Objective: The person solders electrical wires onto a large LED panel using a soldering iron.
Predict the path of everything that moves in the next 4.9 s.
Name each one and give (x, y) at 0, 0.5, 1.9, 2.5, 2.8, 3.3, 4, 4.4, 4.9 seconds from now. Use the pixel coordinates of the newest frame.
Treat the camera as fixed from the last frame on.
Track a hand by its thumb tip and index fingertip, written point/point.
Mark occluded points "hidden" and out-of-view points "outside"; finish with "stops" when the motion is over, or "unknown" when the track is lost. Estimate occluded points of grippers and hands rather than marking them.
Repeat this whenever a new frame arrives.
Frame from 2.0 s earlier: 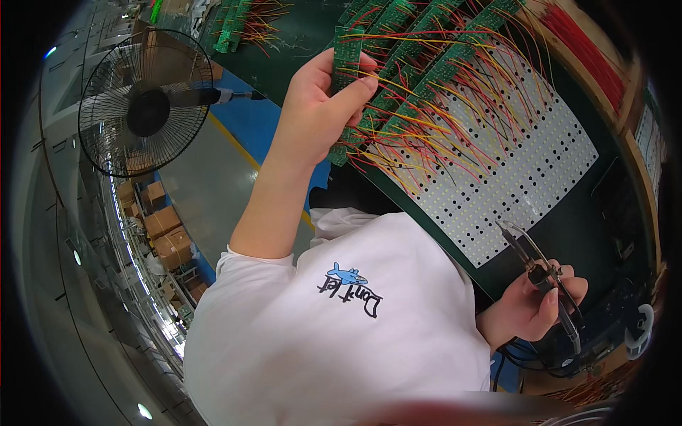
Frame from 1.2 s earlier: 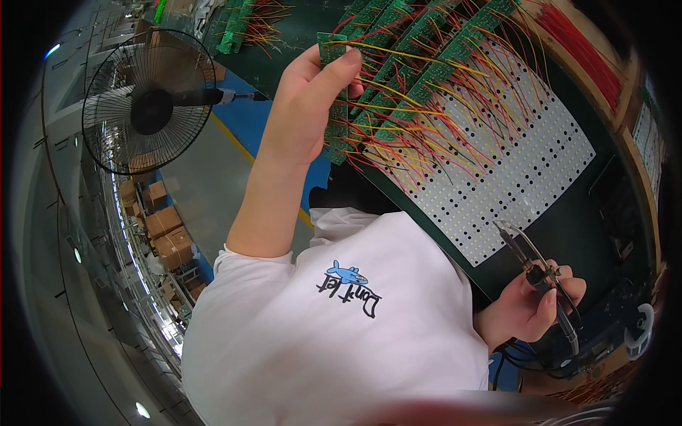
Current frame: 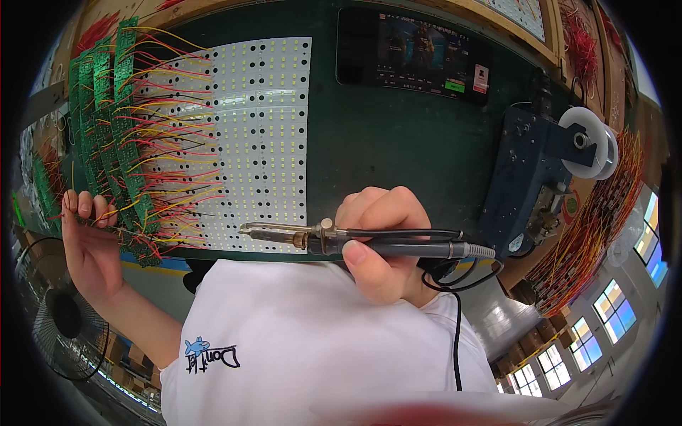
soldering iron with solder feed tube: (336, 241) (332, 241) (382, 213) (387, 207) (386, 204) (382, 203) (389, 200) (385, 204) (390, 200)
green circuit board strip with colored wires: (113, 230) (112, 233) (122, 227) (131, 269) (134, 269) (124, 229) (148, 229) (160, 252) (153, 239)
left hand: (66, 209)/(73, 205) (63, 211)/(70, 208) (128, 192)/(104, 172) (129, 186)/(125, 174) (131, 175)/(124, 167) (110, 214)/(108, 217) (136, 202)/(126, 198) (149, 187)/(146, 184) (135, 201)/(139, 201)
right hand: (342, 248)/(364, 235) (341, 248)/(362, 234) (409, 223)/(418, 217) (413, 216)/(419, 207) (416, 216)/(420, 206) (411, 213)/(413, 204) (418, 209)/(423, 201) (414, 218)/(419, 208) (423, 210)/(422, 196)

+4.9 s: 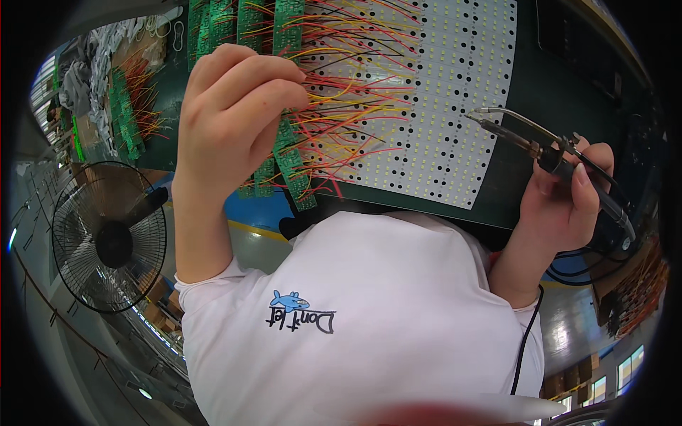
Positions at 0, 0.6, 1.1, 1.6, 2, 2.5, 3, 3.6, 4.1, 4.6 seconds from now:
soldering iron with solder feed tube: (554, 161) (536, 160) (535, 160) (537, 161) (537, 161) (539, 163) (541, 166) (537, 171) (531, 167) (502, 164)
green circuit board strip with colored wires: (287, 147) (286, 150) (288, 164) (312, 195) (312, 181) (319, 183) (315, 190) hidden hidden hidden
left hand: (274, 99)/(286, 95) (265, 121)/(278, 121) (265, 132)/(277, 131) (327, 120)/(323, 112) (306, 148)/(364, 127) (313, 93)/(357, 69) (324, 104)/(356, 86) (360, 125)/(362, 118) (359, 146)/(360, 141) (359, 126)/(361, 118)
right hand: (581, 175)/(579, 163) (555, 161)/(563, 161) (555, 163)/(561, 157) (557, 163)/(563, 160) (558, 165)/(562, 159) (560, 168)/(564, 165) (562, 173)/(569, 167) (564, 181)/(569, 174) (556, 178)/(564, 169) (519, 167)/(537, 165)

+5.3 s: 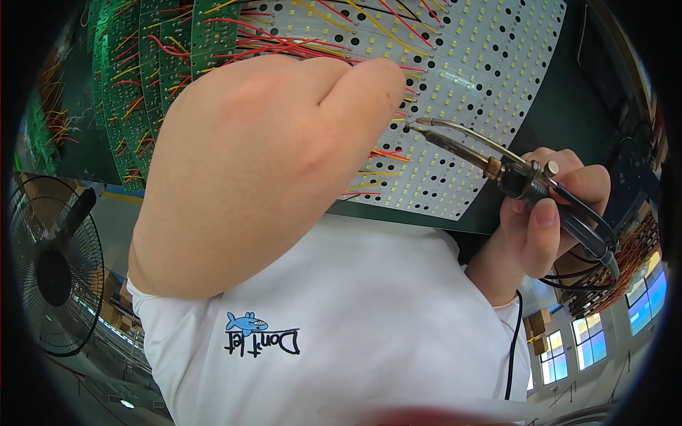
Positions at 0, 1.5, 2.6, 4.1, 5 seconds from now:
left hand: (330, 117)/(349, 104) (332, 110)/(348, 97) (359, 164)/(354, 130) (329, 126)/(342, 123) (354, 126)/(369, 121)

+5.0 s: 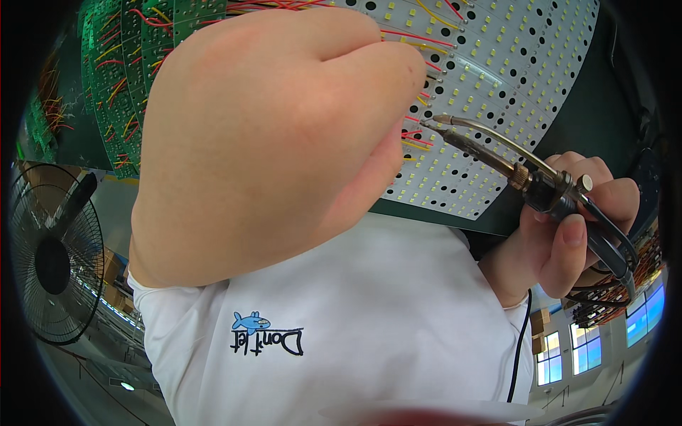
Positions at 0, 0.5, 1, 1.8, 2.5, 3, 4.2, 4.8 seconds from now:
soldering iron with solder feed tube: (549, 194) (548, 195) (549, 192) (564, 196) (551, 183) (567, 193) (576, 178) (576, 184)
left hand: (373, 111)/(393, 106) (371, 109)/(390, 103) (373, 107)/(398, 102) (403, 101)/(439, 93) (403, 97)/(443, 90) (407, 95)/(449, 90) (203, 127)/(191, 131) (233, 108)/(242, 96)
right hand: (566, 222)/(585, 203) (567, 229)/(592, 200) (567, 227)/(584, 206) (585, 236)/(596, 214) (573, 209)/(586, 198) (589, 236)/(599, 218) (595, 209)/(609, 180) (592, 224)/(604, 209)

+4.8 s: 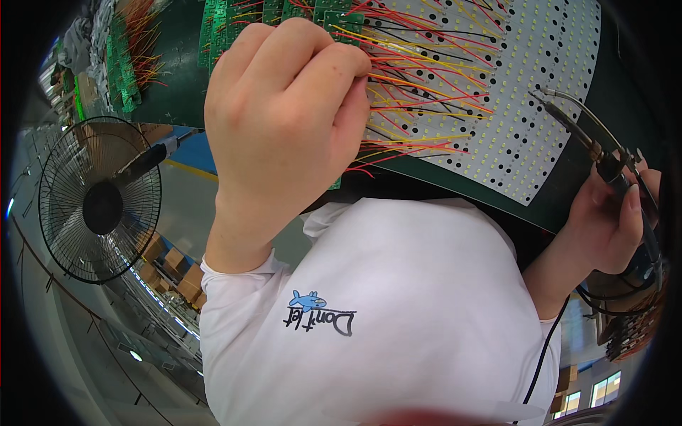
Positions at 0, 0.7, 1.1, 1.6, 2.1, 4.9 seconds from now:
soldering iron with solder feed tube: (612, 169) (613, 169) (613, 170) (607, 167) (606, 169) (572, 166)
green circuit board strip with colored wires: (339, 101) (338, 101) (332, 104) (332, 139) (365, 36) (325, 37)
left hand: (343, 76)/(358, 63) (330, 70)/(339, 68) (345, 71)/(355, 63) (345, 65)/(352, 57) (374, 88)/(416, 85) (423, 87)/(451, 80)
right hand: (628, 207)/(636, 188) (632, 209)/(634, 182) (633, 197)/(631, 175) (628, 200)/(628, 179) (625, 204)/(628, 184) (594, 184)/(599, 162)

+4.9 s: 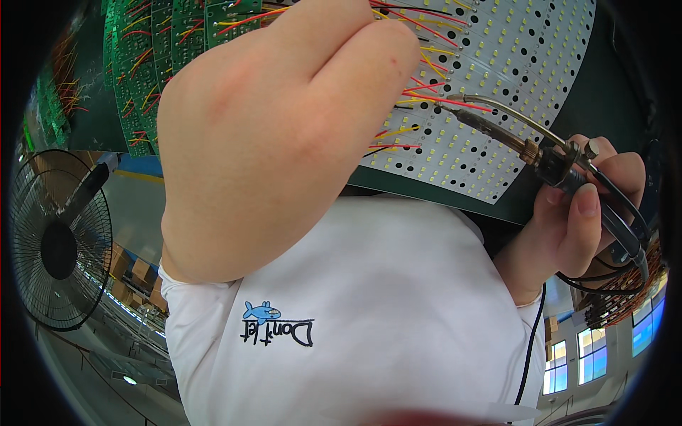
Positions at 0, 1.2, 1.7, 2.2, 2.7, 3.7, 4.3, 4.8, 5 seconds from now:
soldering iron with solder feed tube: (558, 169) (559, 187) (555, 182) (552, 177) (561, 196) (579, 184) (579, 175) (583, 171) (582, 168)
green circuit board strip with colored wires: (228, 27) (228, 27) (228, 27) (228, 27) (228, 27) (261, 83) (241, 104) (233, 78) (225, 85)
left hand: (370, 77)/(411, 68) (368, 102)/(374, 99) (369, 103)/(376, 97) (369, 101)/(380, 95) (377, 104)/(384, 95) (267, 129)/(267, 112) (237, 124)/(233, 137) (218, 94)/(205, 100) (207, 108)/(184, 101)
right hand: (586, 195)/(590, 168) (583, 204)/(594, 197) (578, 193)/(591, 190) (575, 192)/(589, 190) (582, 210)/(594, 202) (596, 216)/(600, 203) (597, 206)/(606, 199) (599, 204)/(599, 177) (601, 207)/(598, 182)

